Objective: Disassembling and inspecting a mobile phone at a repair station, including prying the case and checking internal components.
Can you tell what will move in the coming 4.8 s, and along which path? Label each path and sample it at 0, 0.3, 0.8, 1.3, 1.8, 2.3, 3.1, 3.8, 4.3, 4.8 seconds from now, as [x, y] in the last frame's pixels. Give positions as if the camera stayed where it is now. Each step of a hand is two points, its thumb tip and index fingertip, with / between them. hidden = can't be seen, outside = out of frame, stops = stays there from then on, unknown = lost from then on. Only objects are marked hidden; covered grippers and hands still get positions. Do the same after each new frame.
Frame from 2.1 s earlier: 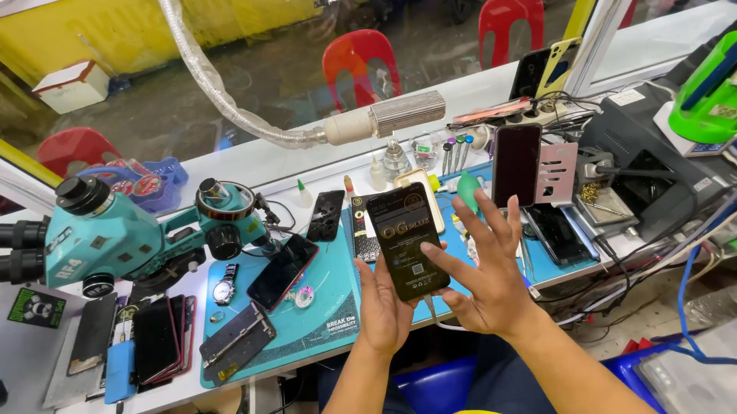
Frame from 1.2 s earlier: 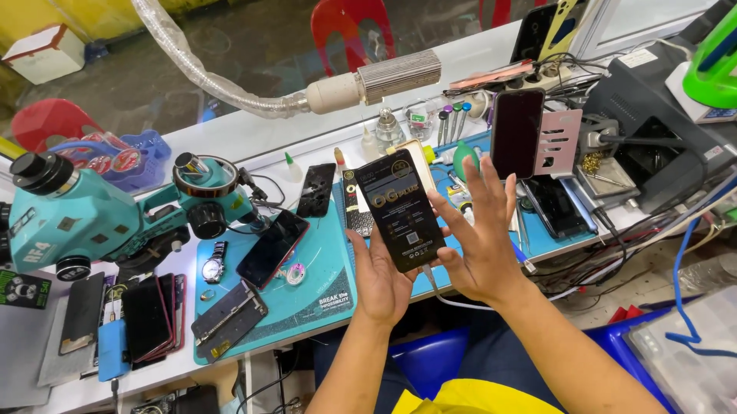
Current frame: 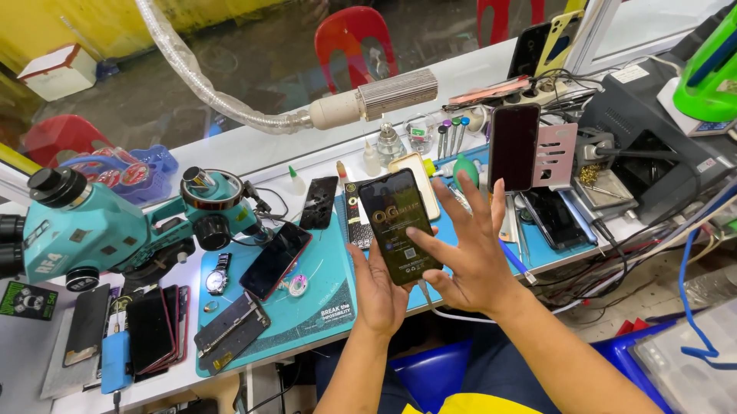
smartphone with exposed battery: [400, 227] [398, 225] [394, 218] [390, 218] [396, 221] [405, 221] [396, 215] stops
left hand: [343, 248]/[400, 218] [340, 247]/[399, 216] [336, 241]/[392, 209] [336, 237]/[389, 206] [340, 243]/[393, 211] [350, 241]/[401, 207] [341, 239]/[393, 205] stops
right hand: [422, 281]/[403, 233] [443, 289]/[419, 236] [431, 310]/[406, 266] [426, 315]/[402, 277] [443, 270]/[426, 211] [420, 281]/[403, 229] [430, 307]/[407, 266] [431, 310]/[407, 270] [437, 270]/[417, 214] [426, 269]/[411, 223]

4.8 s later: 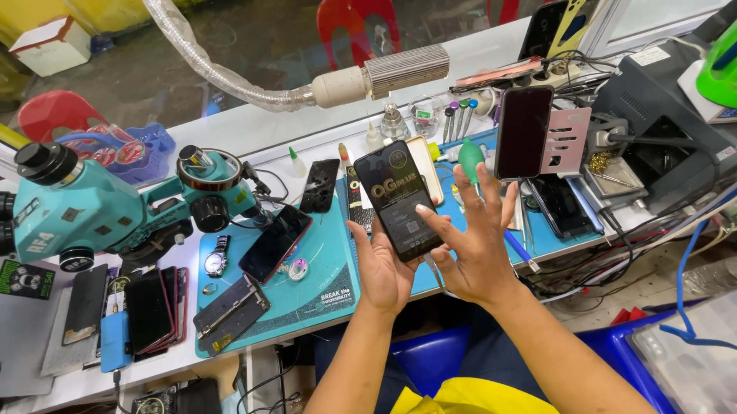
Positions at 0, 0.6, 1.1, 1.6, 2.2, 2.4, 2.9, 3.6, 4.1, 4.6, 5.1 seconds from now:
smartphone with exposed battery: [400, 201] [411, 204] [395, 200] [396, 197] [401, 198] [401, 201] [409, 204] [420, 223] stops
left hand: [343, 225]/[397, 186] [356, 226]/[412, 196] [370, 214]/[407, 192] [371, 209]/[410, 187] [357, 223]/[400, 203] [358, 220]/[397, 198] [373, 216]/[417, 193] [423, 234]/[426, 228] stops
right hand: [430, 255]/[416, 208] [446, 245]/[432, 185] [483, 216]/[487, 197] [471, 229]/[464, 202] [408, 288]/[383, 247] [428, 254]/[411, 217] [493, 207]/[473, 209] [445, 216]/[439, 215] [444, 216]/[440, 222] [443, 220]/[441, 225] [444, 234]/[441, 227]

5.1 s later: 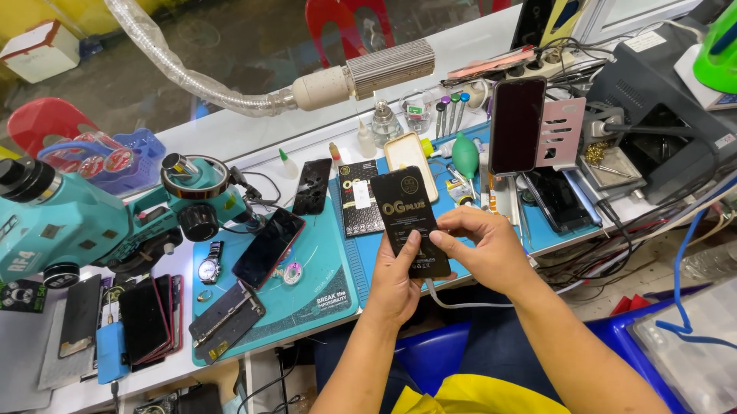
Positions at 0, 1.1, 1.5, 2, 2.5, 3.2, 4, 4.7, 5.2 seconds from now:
smartphone with exposed battery: [409, 223] [351, 253] [359, 253] [344, 255] [381, 257] [339, 260] [341, 257] [340, 258] [387, 261]
black phone back cover: hidden [405, 207] [405, 207] [405, 207] [405, 207] [408, 213] [386, 227] [440, 167] [390, 196]
small silvery strip: hidden [403, 212] [410, 216] [402, 223] [391, 233] [403, 264] [403, 264] [403, 264] hidden
left hand: [417, 232]/[416, 228] [320, 243]/[363, 220] [360, 243]/[371, 230] [344, 245]/[350, 235] [386, 245]/[380, 233] [343, 249]/[329, 235] [346, 249]/[333, 236] [350, 246]/[321, 231] [392, 236]/[379, 226]
right hand: [435, 235]/[432, 227] [414, 228]/[420, 230] [416, 224]/[423, 227] [437, 220]/[440, 221] [408, 234]/[399, 227] [422, 225]/[441, 224] [422, 222]/[422, 224] [452, 190]/[459, 191] [412, 214]/[418, 213]

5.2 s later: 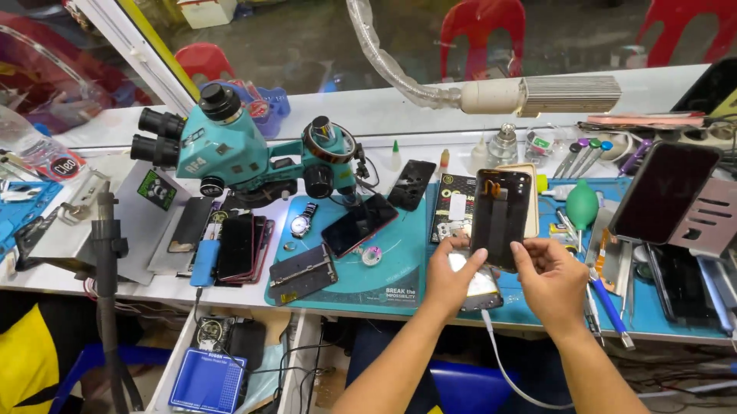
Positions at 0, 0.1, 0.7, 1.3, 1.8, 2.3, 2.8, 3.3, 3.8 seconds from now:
smartphone with exposed battery: [474, 279] [476, 278] [467, 276] [463, 261] [495, 273] [514, 282] [515, 278] [493, 278] [486, 274]
black phone back cover: [500, 219] [506, 219] [458, 255] [464, 259] [494, 262] [513, 272] [514, 266] [491, 264] [484, 261]
green rubber air blower: [582, 205] [582, 205] [582, 205] [584, 186] [618, 220] [589, 236] [592, 267] [651, 194] [567, 193]
left hand: [490, 257]/[478, 243] [487, 256]/[477, 249] [464, 246]/[464, 247] [449, 249]/[465, 259] [481, 250]/[493, 265] [504, 257]/[519, 277] [520, 261]/[522, 274] [484, 253]/[496, 267] [478, 249]/[492, 263]
right hand: [518, 243]/[525, 245] [527, 245]/[530, 247] [517, 257]/[506, 277] [572, 209]/[586, 170] [692, 221]/[647, 199] [708, 216]/[593, 237] [686, 218]/[596, 265] outside/[711, 170] [559, 208]/[586, 173]

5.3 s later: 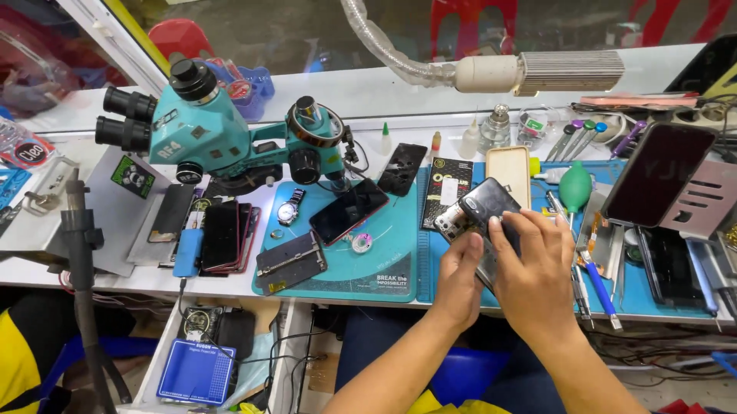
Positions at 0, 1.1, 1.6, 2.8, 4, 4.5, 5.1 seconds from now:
smartphone with exposed battery: [470, 236] [510, 266] [470, 255] [494, 259] [506, 263] [509, 262] [478, 259]
black phone back cover: [495, 224] [484, 266] [498, 249] [476, 270] [485, 277] [492, 282] [480, 303]
left hand: [479, 235]/[490, 242] [461, 232]/[508, 223] [461, 237]/[481, 229] [464, 247]/[497, 256] [471, 248]/[498, 260] [488, 258]/[501, 281] [487, 303]/[493, 292]
right hand: [504, 244]/[490, 220] [517, 242]/[509, 253] [514, 257]/[516, 231] [500, 253]/[500, 242] [512, 242]/[512, 241] [512, 239]/[512, 239] [504, 252]/[513, 235]

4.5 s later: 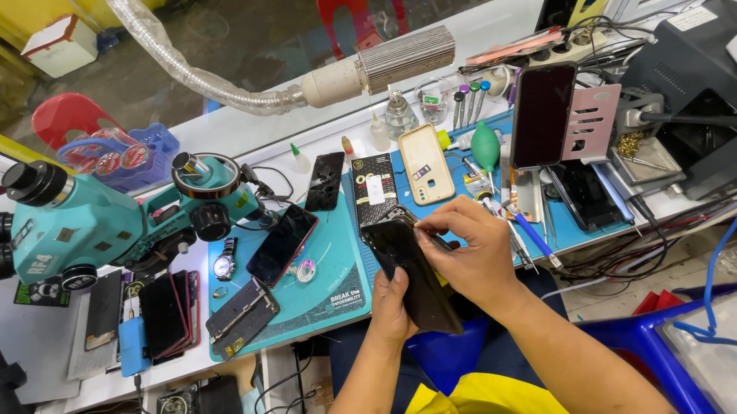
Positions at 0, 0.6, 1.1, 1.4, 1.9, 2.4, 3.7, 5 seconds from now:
smartphone with exposed battery: [420, 251] [401, 254] [404, 263] [407, 262] [414, 264] [417, 262] [425, 264] [429, 269]
black phone back cover: [411, 276] [415, 295] [430, 303] [438, 301] [440, 297] [445, 298] [454, 296] [459, 298]
left hand: [400, 254]/[419, 272] [419, 295]/[426, 279] [435, 310]/[431, 305] [442, 308]/[443, 302] [442, 307]/[439, 301] [446, 309]/[443, 306] [451, 309]/[447, 301] [454, 313]/[441, 309]
right hand: [419, 227]/[417, 228] [416, 242]/[415, 224] [424, 247]/[421, 232] [430, 246]/[427, 230] [436, 253]/[438, 244] [442, 251]/[440, 238] [447, 249]/[453, 244] [453, 256]/[447, 231]

